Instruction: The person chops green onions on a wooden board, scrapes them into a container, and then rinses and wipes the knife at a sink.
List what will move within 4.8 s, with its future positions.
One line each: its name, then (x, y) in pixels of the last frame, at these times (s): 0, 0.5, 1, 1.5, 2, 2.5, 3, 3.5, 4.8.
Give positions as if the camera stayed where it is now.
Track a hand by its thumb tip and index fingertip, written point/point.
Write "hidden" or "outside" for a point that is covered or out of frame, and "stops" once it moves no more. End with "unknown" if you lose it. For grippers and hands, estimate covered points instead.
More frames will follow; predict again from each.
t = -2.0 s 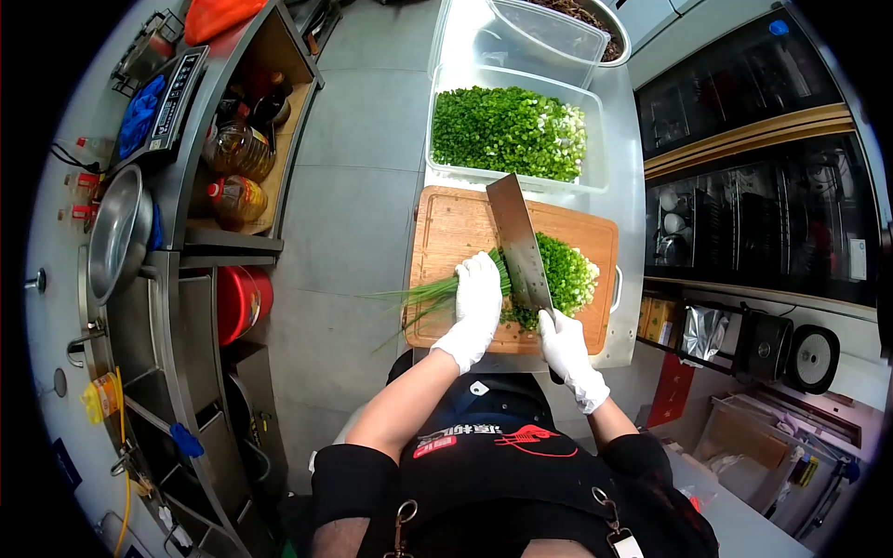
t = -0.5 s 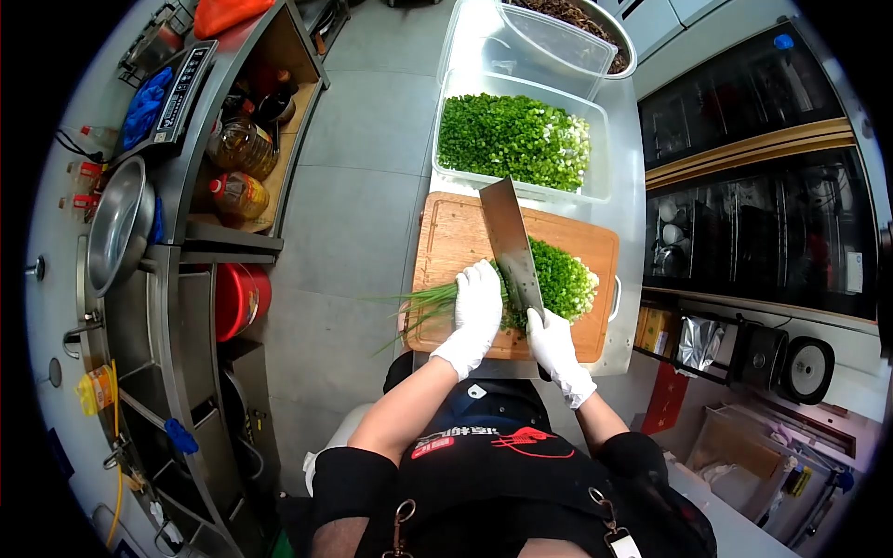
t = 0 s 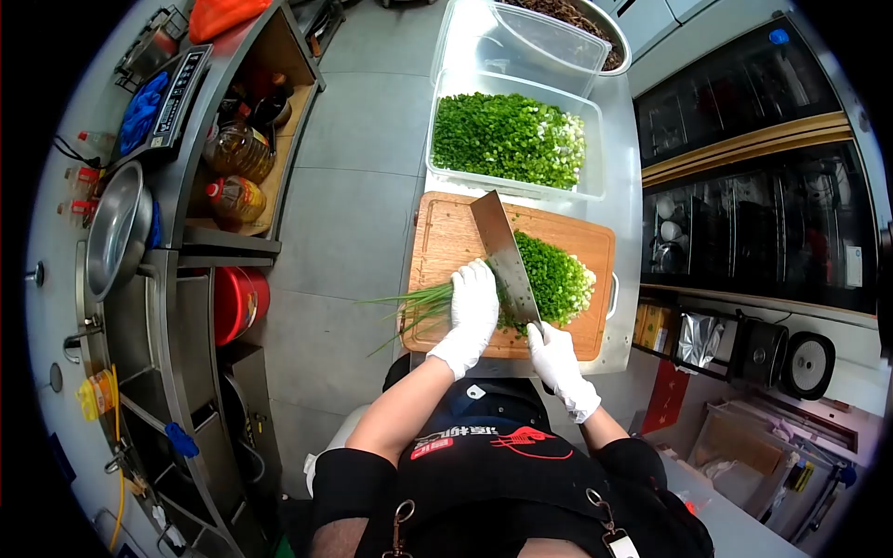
steel cleaver: (507, 262) (491, 250) (503, 268) (510, 254) (488, 251) (510, 256) (504, 263) (505, 250) (491, 252)
right hand: (528, 327)/(528, 331) (511, 311)/(517, 326) (530, 333)/(529, 337) (529, 321)/(527, 335) (506, 315)/(509, 325) (531, 323)/(527, 335) (528, 327)/(531, 335) (526, 317)/(525, 322) (511, 316)/(513, 322)

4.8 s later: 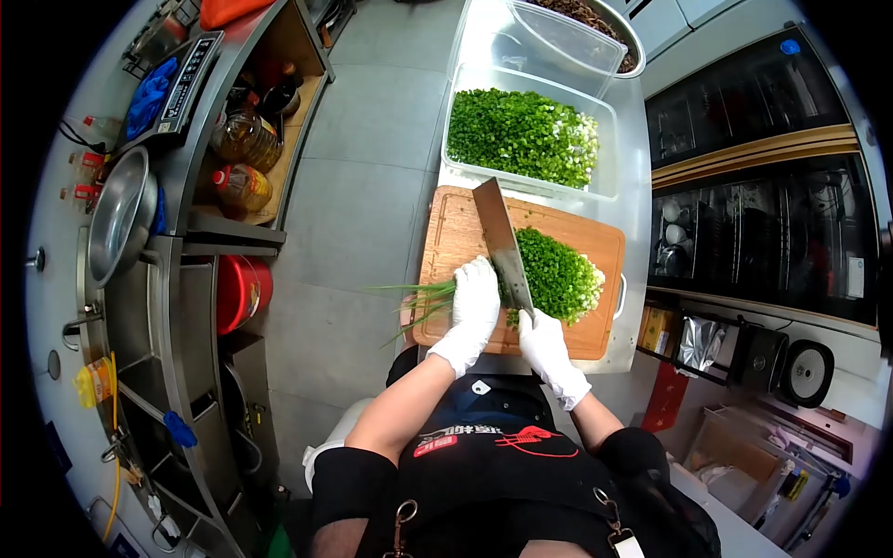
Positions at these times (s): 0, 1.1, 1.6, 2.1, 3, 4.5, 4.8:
steel cleaver: (504, 248) (518, 260) (512, 264) (512, 245) (516, 252) (499, 253) (512, 252)
left hand: (485, 283)/(478, 256) (504, 306)/(493, 257) (492, 291)/(487, 265) stops
right hand: (522, 312)/(523, 319) (535, 325)/(533, 332) (531, 331)/(540, 338) (534, 310)/(534, 317) (539, 319)/(538, 323) (519, 314)/(522, 326) (533, 317)/(531, 322)

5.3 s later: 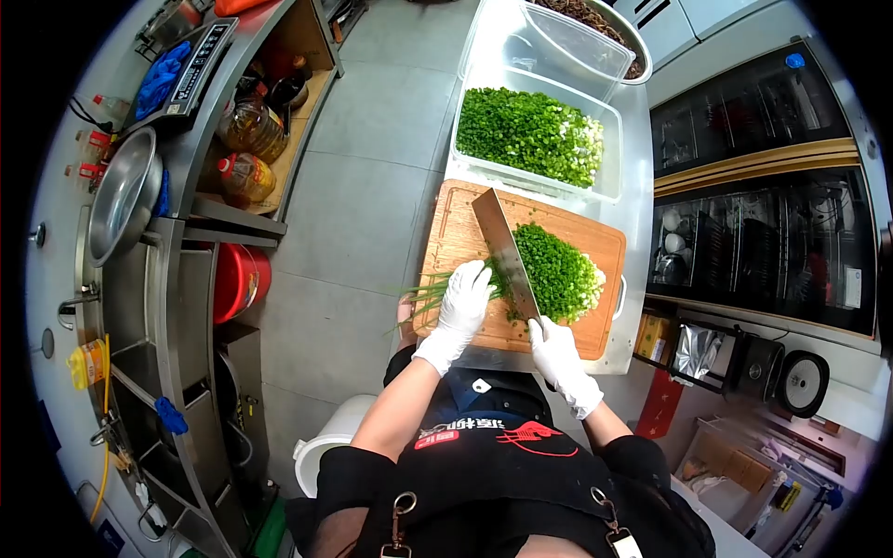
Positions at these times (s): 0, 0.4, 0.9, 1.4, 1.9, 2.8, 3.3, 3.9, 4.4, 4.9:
steel cleaver: (508, 258) (503, 243) (504, 260) (525, 248) (513, 257) (499, 247) (504, 252) (524, 246) (513, 251) (508, 254)
left hand: (492, 290)/(487, 266) (485, 296)/(486, 278) (485, 295)/(487, 276) (488, 292)/(493, 274) (491, 290)/(494, 271) (486, 291)/(491, 276) (487, 290)/(491, 275) (494, 287)/(499, 272) stops
right hand: (530, 322)/(531, 329) (522, 305)/(523, 311) (529, 323)/(532, 328) (542, 309)/(540, 322) (535, 320)/(537, 327) (521, 309)/(525, 320) (529, 316)/(532, 323) (539, 311)/(537, 316) (534, 316)/(534, 322) (527, 318)/(532, 328)

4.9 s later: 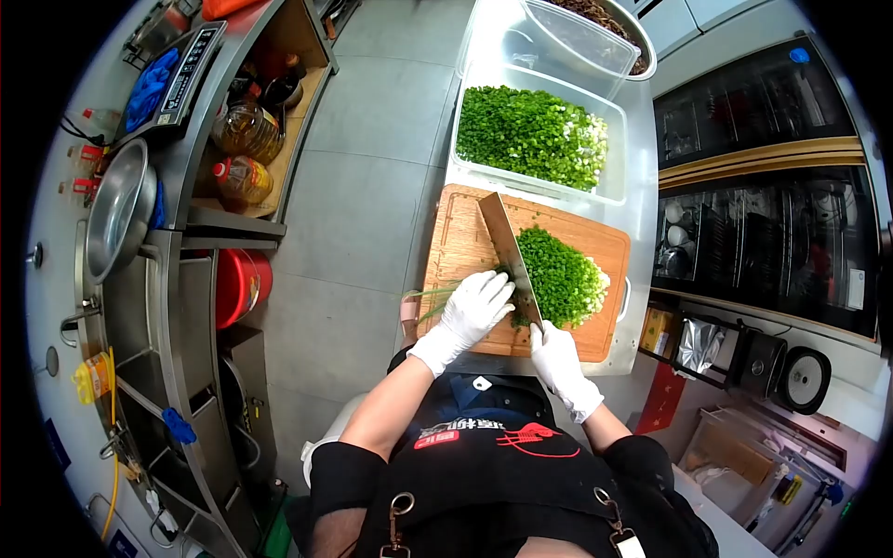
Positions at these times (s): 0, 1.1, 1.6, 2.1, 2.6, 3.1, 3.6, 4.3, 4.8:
steel cleaver: (512, 261) (521, 254) (509, 248) (500, 246) (499, 257) (523, 253) (512, 258) (505, 255) (509, 261)
left hand: (506, 304)/(508, 286) (486, 305)/(492, 286) (486, 299)/(492, 287) (484, 299)/(491, 285) (483, 301)/(490, 285) (494, 296)/(504, 283) (491, 296)/(494, 284) stops
right hand: (532, 326)/(536, 336) (542, 323)/(540, 326) (528, 313)/(527, 317) (519, 312)/(523, 322) (518, 320)/(522, 327) (540, 316)/(537, 325) (532, 323)/(535, 325) (524, 319)/(527, 327) (533, 329)/(534, 332)

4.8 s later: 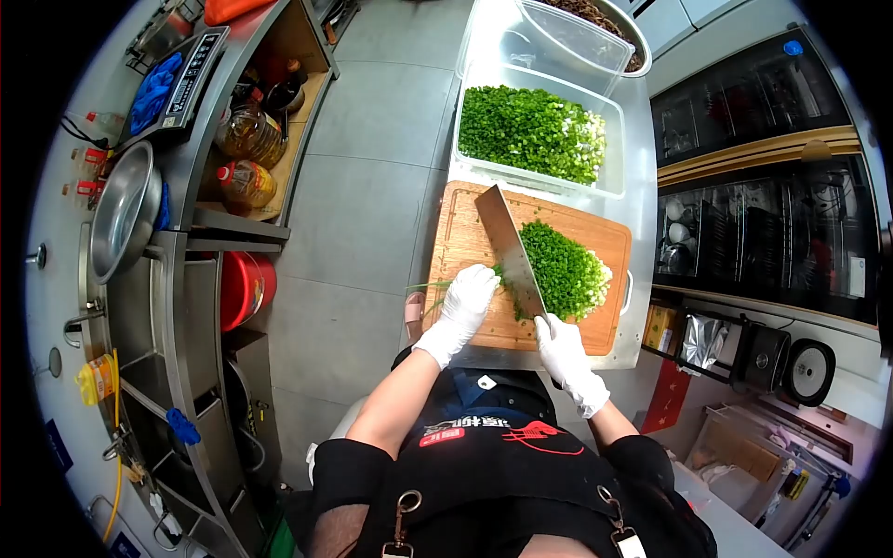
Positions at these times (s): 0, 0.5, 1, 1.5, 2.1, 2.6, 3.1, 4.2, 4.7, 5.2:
right hand: (537, 320)/(538, 323) (542, 311)/(540, 317) (541, 324)/(542, 329) (529, 321)/(533, 329) (528, 321)/(532, 328) (537, 322)/(538, 327) (535, 302)/(534, 310) (539, 308)/(536, 313) (524, 308)/(527, 320) (531, 319)/(532, 326)

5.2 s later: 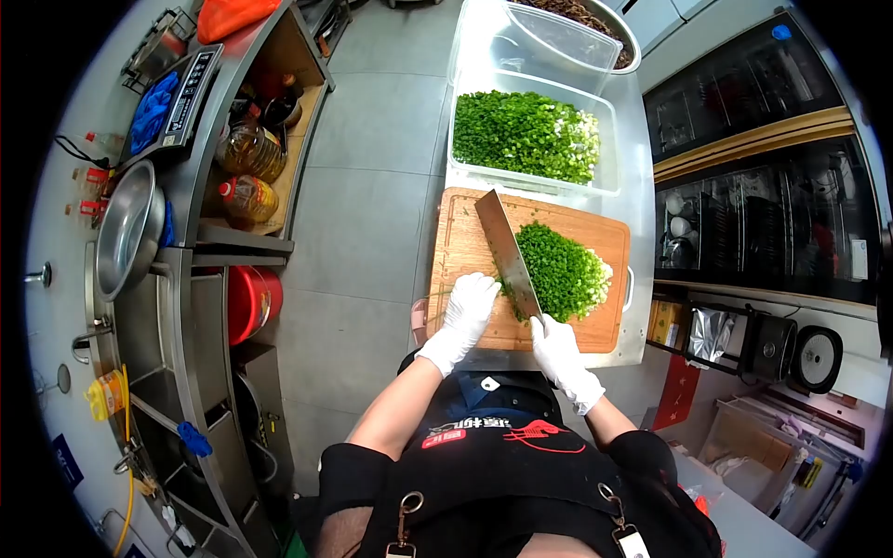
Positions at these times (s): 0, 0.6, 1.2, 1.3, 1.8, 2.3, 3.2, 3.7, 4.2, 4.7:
steel cleaver: (511, 257) (511, 253) (525, 246) (525, 246) (514, 259) (509, 260) (504, 258) (511, 251) (508, 242) (518, 258)
right hand: (532, 319)/(534, 326) (537, 318)/(537, 325) (544, 304)/(541, 314) (545, 307)/(542, 315) (542, 324)/(543, 329) (536, 325)/(541, 332) (530, 319)/(533, 326) (539, 316)/(539, 322) (527, 304)/(528, 310) (542, 323)/(542, 329)

